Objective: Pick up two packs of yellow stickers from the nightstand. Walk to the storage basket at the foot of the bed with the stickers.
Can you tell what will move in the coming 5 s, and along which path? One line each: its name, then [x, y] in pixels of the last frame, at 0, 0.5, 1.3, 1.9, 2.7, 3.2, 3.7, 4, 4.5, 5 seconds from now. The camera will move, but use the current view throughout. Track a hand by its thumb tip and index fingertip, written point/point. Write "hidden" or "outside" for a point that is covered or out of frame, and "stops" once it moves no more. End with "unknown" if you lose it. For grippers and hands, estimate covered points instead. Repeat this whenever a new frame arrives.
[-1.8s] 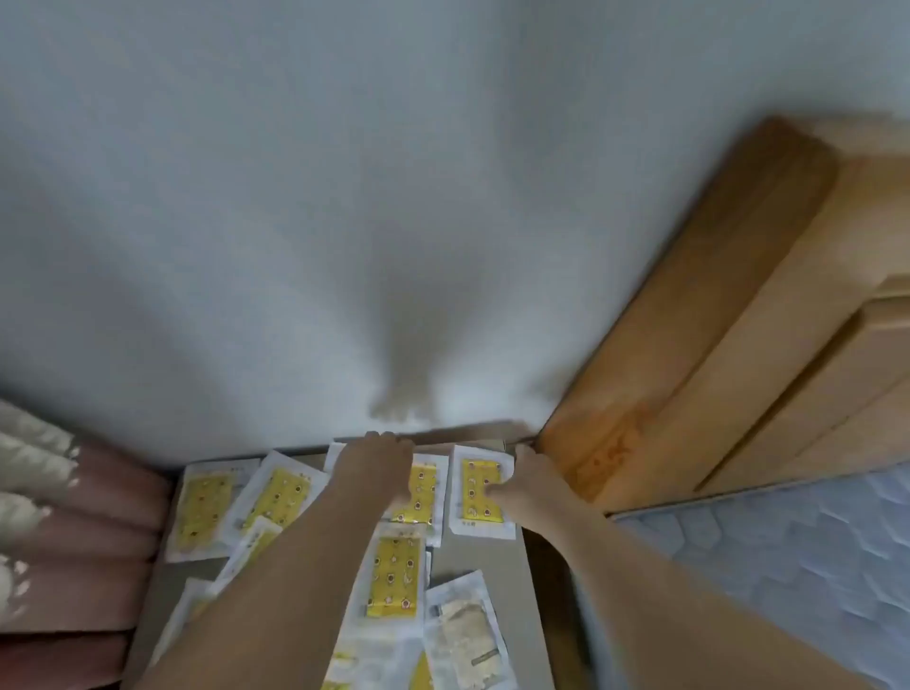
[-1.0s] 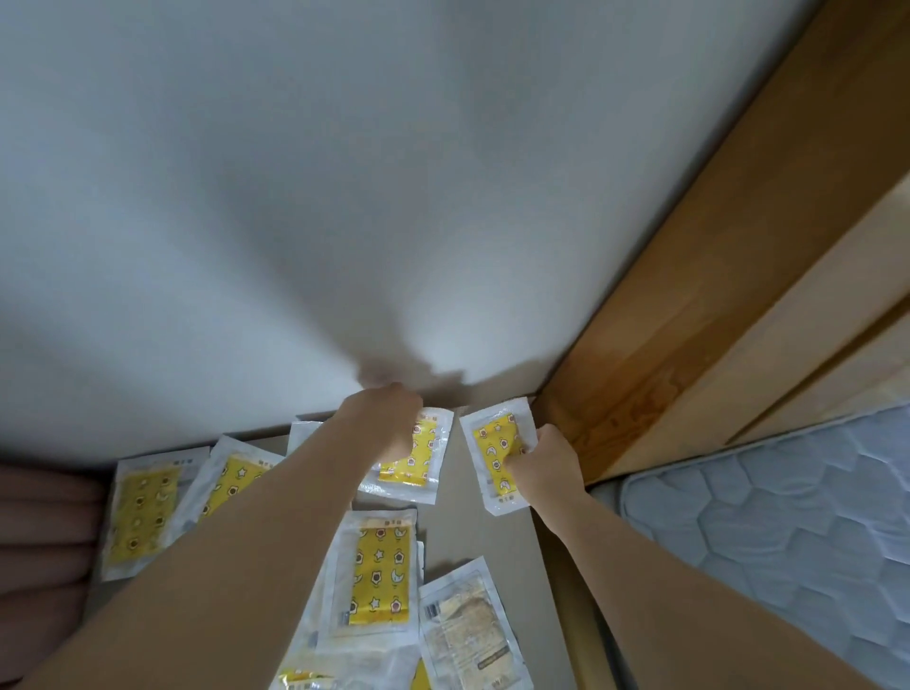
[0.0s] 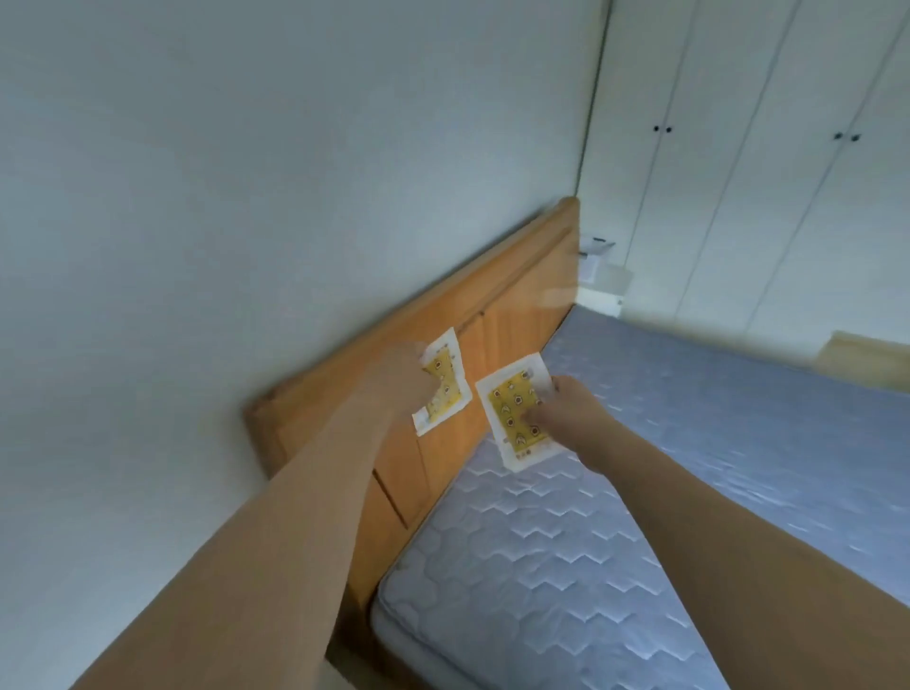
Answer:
yellow sticker pack: [441, 381] outside hidden hidden hidden hidden outside outside outside outside
yellow sticker pack: [519, 413] outside hidden hidden hidden hidden outside outside outside outside
left hand: [427, 376]/[429, 369] outside unknown
right hand: [528, 419]/[525, 406] outside unknown

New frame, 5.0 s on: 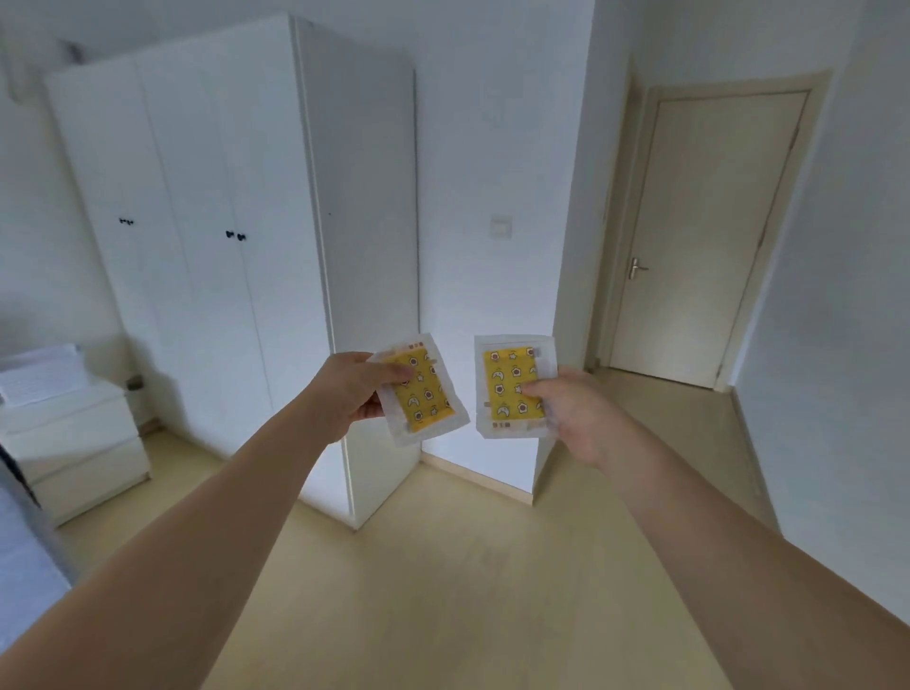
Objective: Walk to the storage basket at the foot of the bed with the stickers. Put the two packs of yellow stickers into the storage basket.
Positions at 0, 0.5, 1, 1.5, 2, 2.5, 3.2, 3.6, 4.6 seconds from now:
yellow sticker pack: [419, 388] [327, 301] [240, 270] [115, 252] [61, 248] outside outside [17, 374] [23, 391]
yellow sticker pack: [515, 386] [384, 296] [276, 268] [160, 253] [103, 246] [48, 268] [38, 313] [43, 365] [47, 384]
left hand: [415, 376]/[402, 367] [323, 296]/[316, 296] [235, 266]/[225, 267] [110, 250]/[100, 250] [57, 244]/[47, 245] outside outside [13, 373]/[16, 371] [15, 394]/[16, 391]
right hand: [517, 393]/[510, 378] [393, 303]/[386, 297] [282, 273]/[274, 269] [168, 258]/[161, 254] [110, 250]/[104, 247] [53, 269]/[48, 270] [46, 316]/[45, 317] [55, 366]/[49, 368] [58, 385]/[51, 389]

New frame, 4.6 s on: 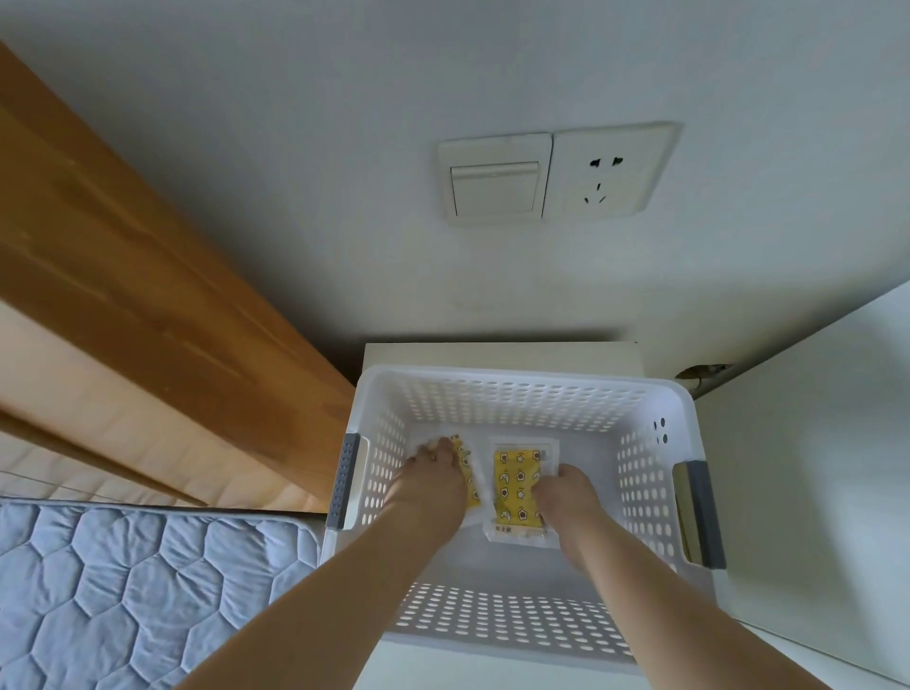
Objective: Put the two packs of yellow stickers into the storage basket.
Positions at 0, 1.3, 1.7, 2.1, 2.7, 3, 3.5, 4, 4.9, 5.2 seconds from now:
yellow sticker pack: [455, 481] [439, 465] [441, 464] [442, 465] [436, 468] [436, 468] [436, 468] hidden hidden hidden
yellow sticker pack: [520, 489] [500, 471] [500, 469] [501, 470] [500, 477] [500, 477] [500, 477] hidden hidden hidden
left hand: [430, 492]/[446, 437] [413, 472]/[445, 417] [415, 472]/[449, 418] [413, 474]/[448, 422] [424, 433]/[446, 378] [223, 396]/[210, 280] unknown
right hand: [545, 496]/[523, 484] [519, 467]/[515, 462] [528, 476]/[523, 468] [528, 475]/[519, 467] [534, 444]/[552, 405] [459, 423]/[476, 316] unknown

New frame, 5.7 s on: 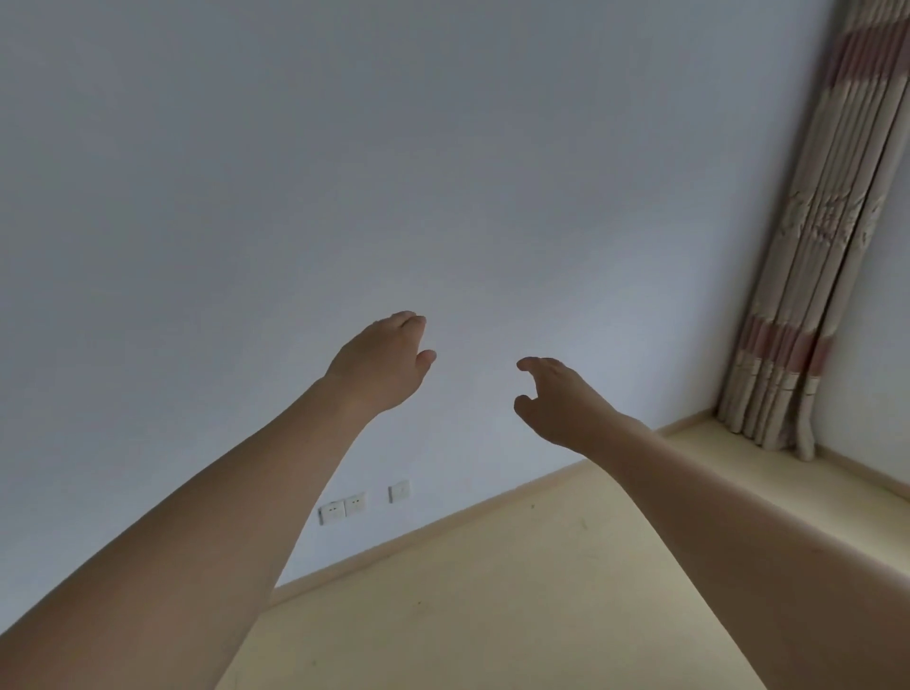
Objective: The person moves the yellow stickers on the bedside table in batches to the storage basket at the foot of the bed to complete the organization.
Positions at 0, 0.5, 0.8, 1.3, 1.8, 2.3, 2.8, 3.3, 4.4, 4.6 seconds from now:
left hand: [429, 345]/[419, 314] [497, 258]/[492, 246] [535, 248]/[535, 236] [637, 237]/[639, 230] [772, 224]/[777, 215] [857, 222]/[865, 211] outside outside outside outside
right hand: [525, 394]/[521, 359] [551, 287]/[554, 271] [574, 273]/[579, 260] [667, 260]/[672, 256] [810, 245]/[824, 235] [895, 243]/outside outside outside outside outside

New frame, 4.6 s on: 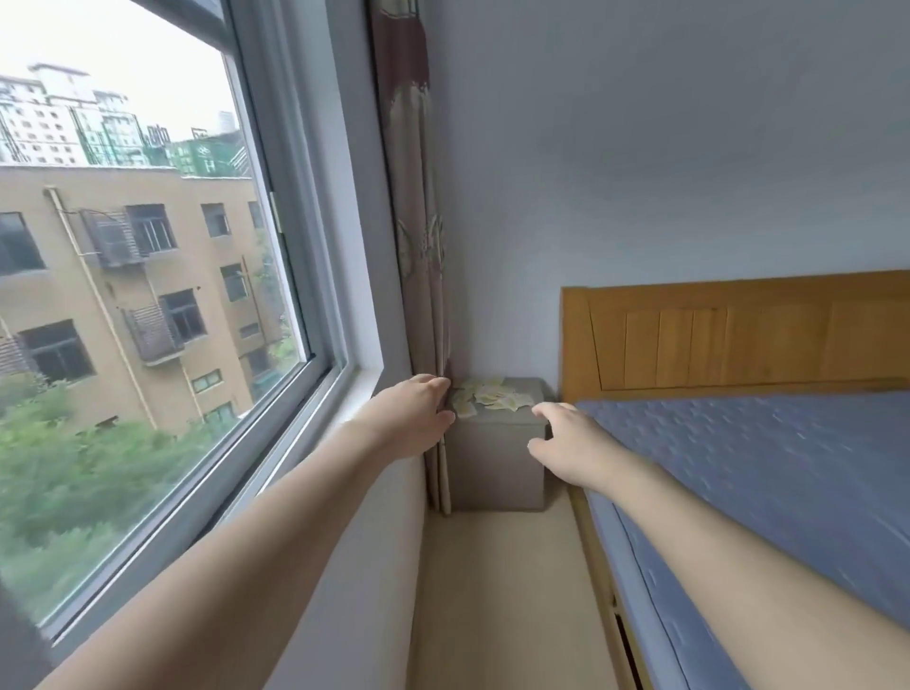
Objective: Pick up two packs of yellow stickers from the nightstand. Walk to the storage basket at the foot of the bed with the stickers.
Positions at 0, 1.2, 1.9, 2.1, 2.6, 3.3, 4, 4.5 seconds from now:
yellow sticker pack: [464, 410] [464, 410] [464, 410] [464, 410] [464, 410] [460, 408] [493, 318] [563, 261]
yellow sticker pack: [464, 398] [464, 398] [464, 398] [464, 398] [464, 398] [459, 393] [524, 333] [584, 278]
left hand: [447, 408]/[441, 389] [471, 306]/[465, 312] [468, 369]/[461, 375] [469, 395]/[456, 410] [465, 407]/[453, 414] [463, 407]/[452, 408] [497, 319]/[495, 322] [564, 262]/[567, 261]
right hand: [536, 435]/[532, 403] [509, 310]/[511, 307] [489, 348]/[487, 348] [483, 367]/[481, 366] [457, 393]/[461, 388] [462, 389]/[459, 386] [530, 330]/[530, 325] [588, 274]/[591, 272]

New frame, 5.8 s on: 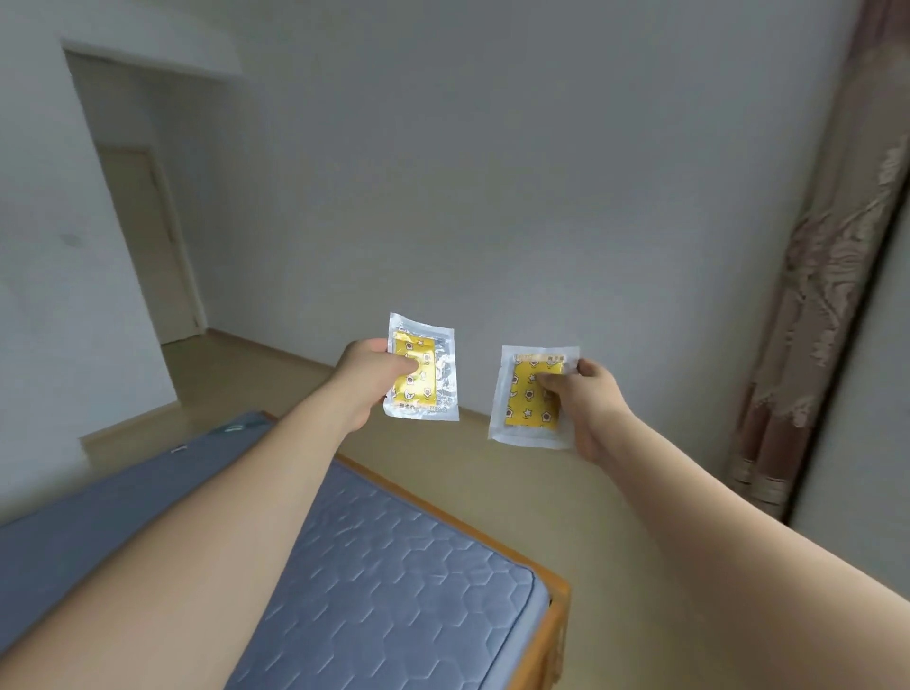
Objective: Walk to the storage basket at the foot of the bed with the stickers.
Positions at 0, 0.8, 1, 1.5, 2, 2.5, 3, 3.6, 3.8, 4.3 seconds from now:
yellow sticker pack: [419, 370] [621, 282] [606, 273] [522, 256] [453, 250] [398, 242] [337, 241] [278, 242] [252, 247] [157, 252]
yellow sticker pack: [535, 396] [688, 292] [658, 272] [561, 257] [482, 251] [424, 243] [361, 236] [299, 233] [272, 236] [180, 242]
left hand: [416, 368]/[423, 357] [625, 274]/[626, 271] [610, 266]/[612, 263] [525, 251]/[528, 248] [459, 246]/[458, 243] [402, 239]/[402, 235] [340, 238]/[340, 234] [281, 239]/[279, 237] [254, 245]/[252, 242] [159, 251]/[158, 247]
right hand: [539, 382]/[541, 368] [697, 279]/[694, 276] [667, 262]/[664, 259] [567, 248]/[563, 246] [486, 245]/[483, 244] [427, 238]/[423, 236] [361, 232]/[358, 230] [298, 230]/[296, 228] [269, 234]/[268, 232] [175, 240]/[170, 239]

